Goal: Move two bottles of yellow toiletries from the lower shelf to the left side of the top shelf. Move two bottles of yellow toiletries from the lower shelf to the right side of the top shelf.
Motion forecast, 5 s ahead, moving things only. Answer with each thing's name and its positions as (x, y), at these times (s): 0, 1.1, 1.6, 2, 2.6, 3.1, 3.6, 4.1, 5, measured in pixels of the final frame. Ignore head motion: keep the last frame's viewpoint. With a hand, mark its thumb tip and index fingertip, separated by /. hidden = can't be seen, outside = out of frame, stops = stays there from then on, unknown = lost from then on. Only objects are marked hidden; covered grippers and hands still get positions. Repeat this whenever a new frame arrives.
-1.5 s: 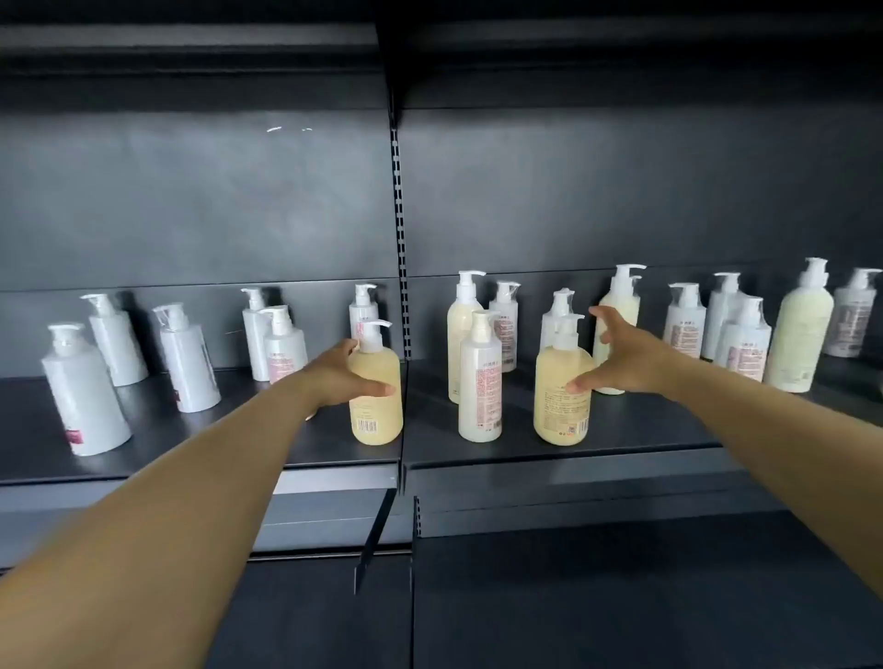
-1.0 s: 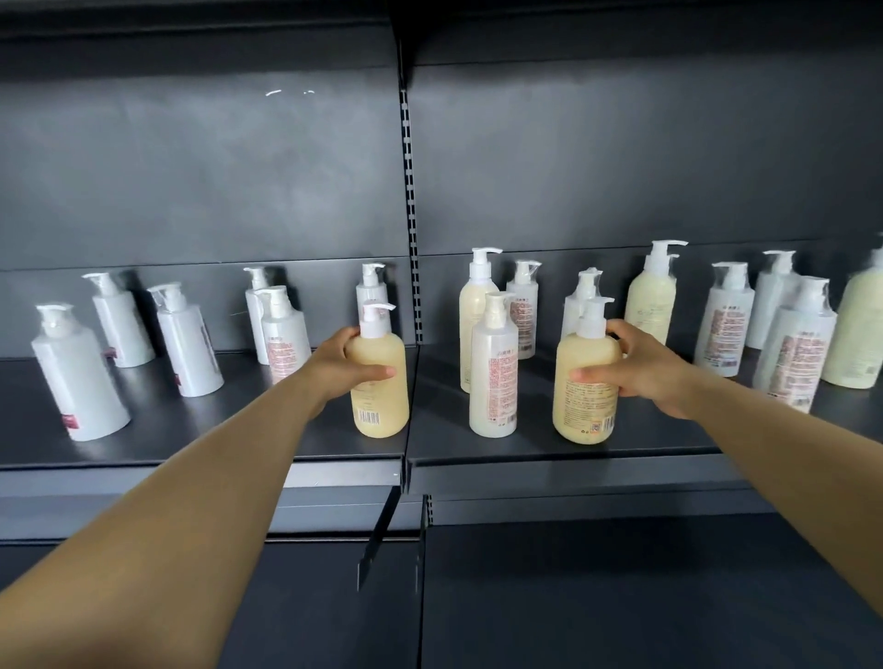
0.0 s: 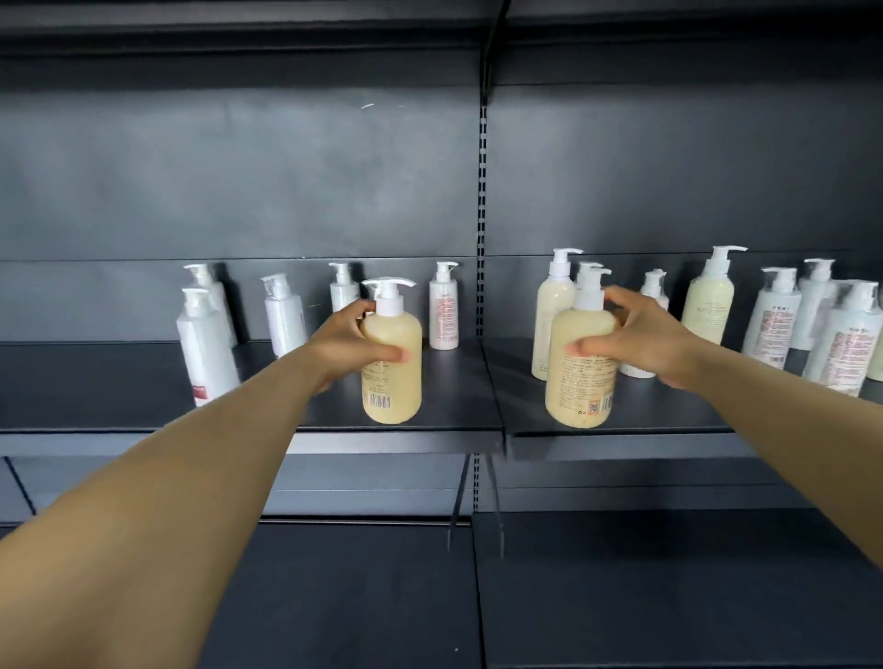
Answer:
short yellow pump bottle: (392, 363) outside outside outside outside outside outside outside outside
short yellow pump bottle: (581, 361) outside outside outside outside outside outside outside outside
left hand: (412, 359)/(390, 315) outside outside outside outside outside outside outside outside
right hand: (567, 355)/(577, 316) outside outside outside outside/(1, 294) outside/(7, 299) outside/(0, 298) outside outside

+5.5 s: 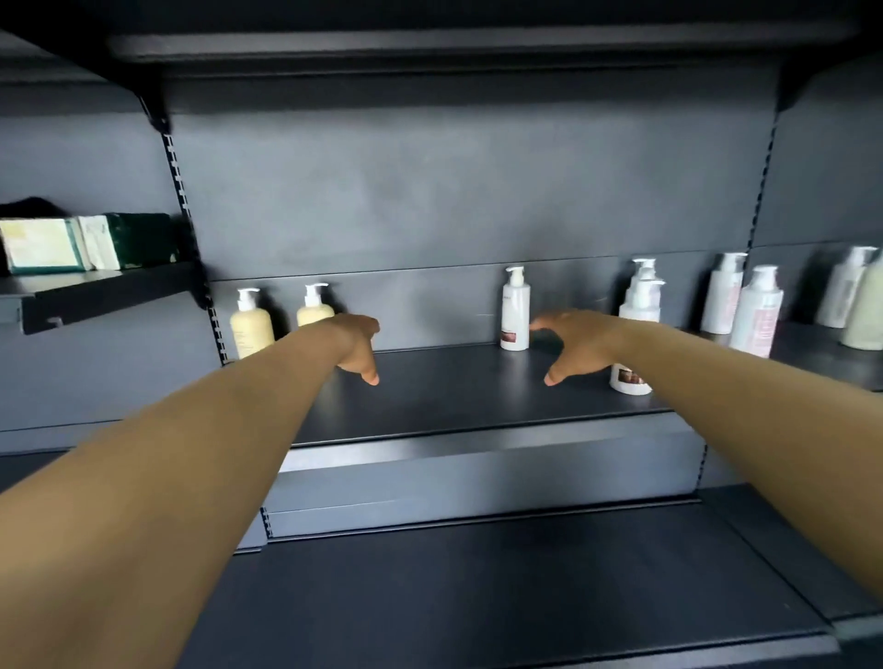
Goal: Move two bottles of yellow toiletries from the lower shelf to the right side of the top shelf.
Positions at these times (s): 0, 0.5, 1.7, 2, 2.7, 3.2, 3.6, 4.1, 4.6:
left hand: (378, 377)/(374, 321) (595, 367)/(572, 305) outside outside outside outside outside outside outside
right hand: (546, 381)/(531, 321) (788, 386)/(749, 311) outside outside outside outside outside outside outside

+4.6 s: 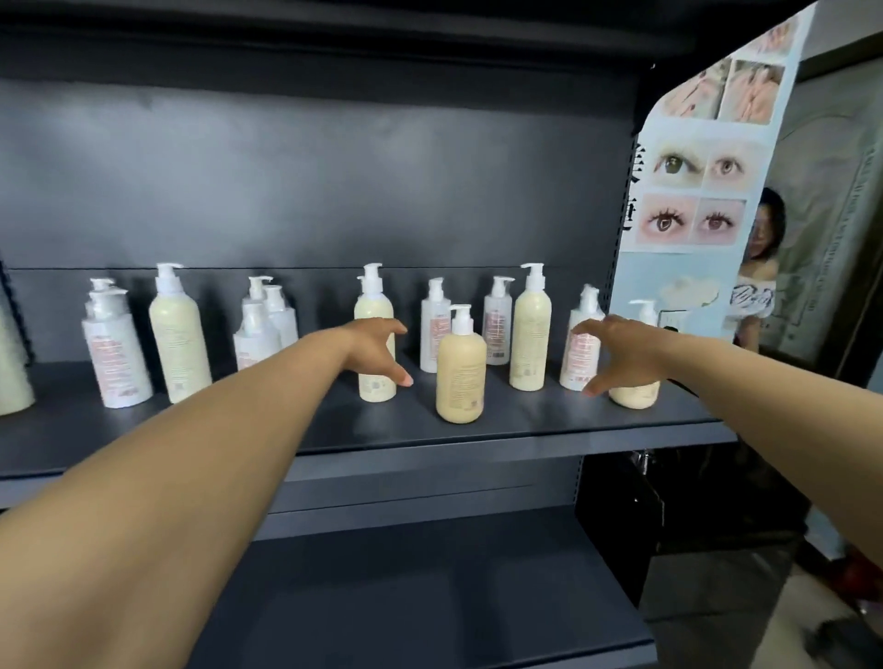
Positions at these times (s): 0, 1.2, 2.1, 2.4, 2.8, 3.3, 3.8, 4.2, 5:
short yellow pump bottle: (461, 372) (458, 373) (147, 392) outside outside outside outside outside outside
short yellow pump bottle: (636, 372) (637, 362) (353, 361) (56, 384) outside outside outside outside outside
left hand: (412, 380)/(405, 325) (481, 369)/(450, 333) (169, 392)/(162, 334) outside outside outside outside outside outside
right hand: (580, 394)/(572, 325) (626, 358)/(636, 326) (339, 356)/(352, 309) (31, 373)/(67, 311) outside outside outside outside outside

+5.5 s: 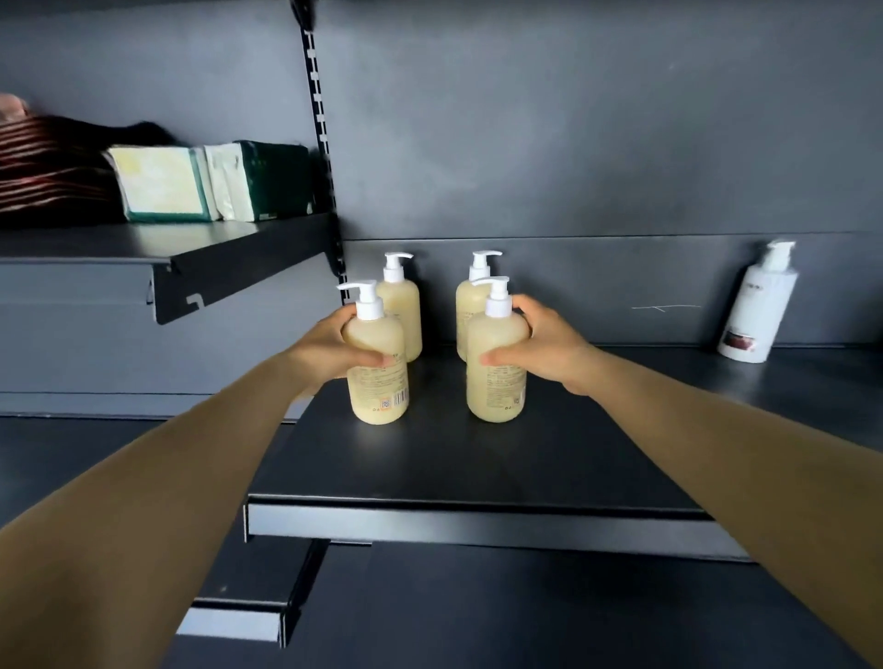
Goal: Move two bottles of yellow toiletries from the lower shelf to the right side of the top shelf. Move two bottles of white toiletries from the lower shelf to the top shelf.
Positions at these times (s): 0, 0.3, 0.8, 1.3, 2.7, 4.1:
short yellow pump bottle: (377, 364) (378, 365) (391, 348) stops
short yellow pump bottle: (497, 363) (497, 363) (532, 347) stops
left hand: (391, 367)/(380, 316) (392, 365)/(374, 318) (493, 408)/(449, 354) (862, 456)/(766, 350) outside outside
right hand: (479, 359)/(490, 308) (495, 364)/(502, 311) (752, 406)/(727, 325) outside outside outside

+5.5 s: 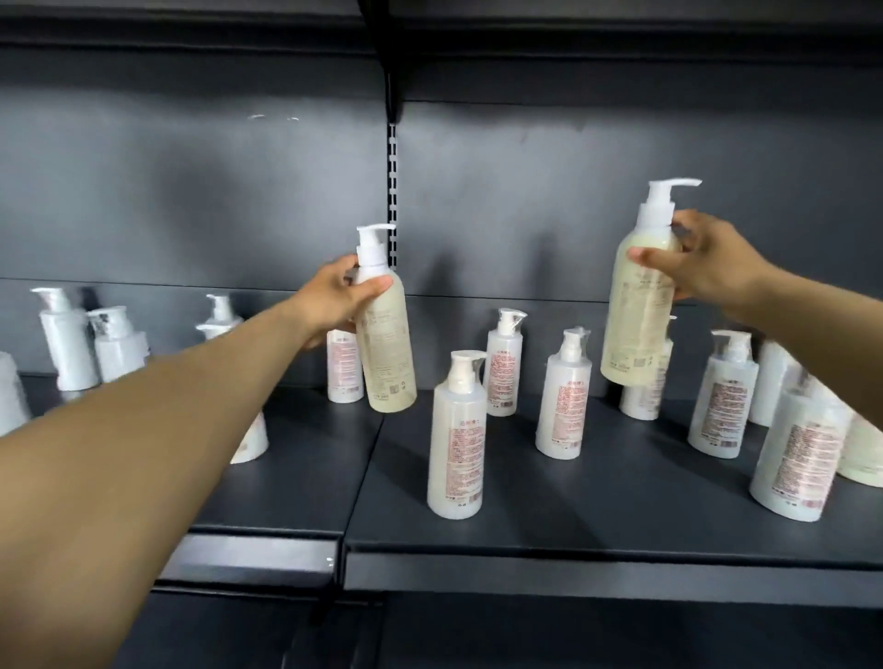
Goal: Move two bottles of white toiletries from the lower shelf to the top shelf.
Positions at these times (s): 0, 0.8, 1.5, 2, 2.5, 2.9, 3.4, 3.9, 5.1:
tall pale yellow pump bottle: (385, 334) outside outside outside outside outside outside outside hidden
tall pale yellow pump bottle: (640, 301) (17, 261) outside outside outside outside outside outside hidden
left hand: (387, 276)/(386, 267) outside outside outside outside outside outside outside outside
right hand: (628, 250)/(638, 234) (35, 163)/(71, 165) outside outside outside outside outside outside outside/(17, 294)

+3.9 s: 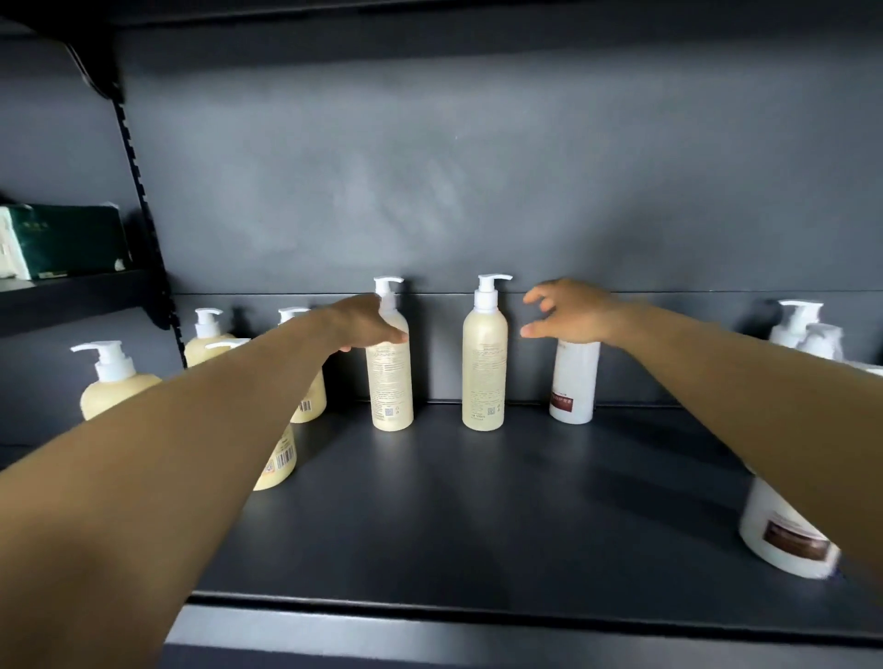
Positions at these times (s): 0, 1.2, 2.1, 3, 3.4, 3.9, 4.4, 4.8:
left hand: (410, 335)/(387, 307) outside outside outside outside outside outside outside
right hand: (518, 329)/(523, 297) outside unknown

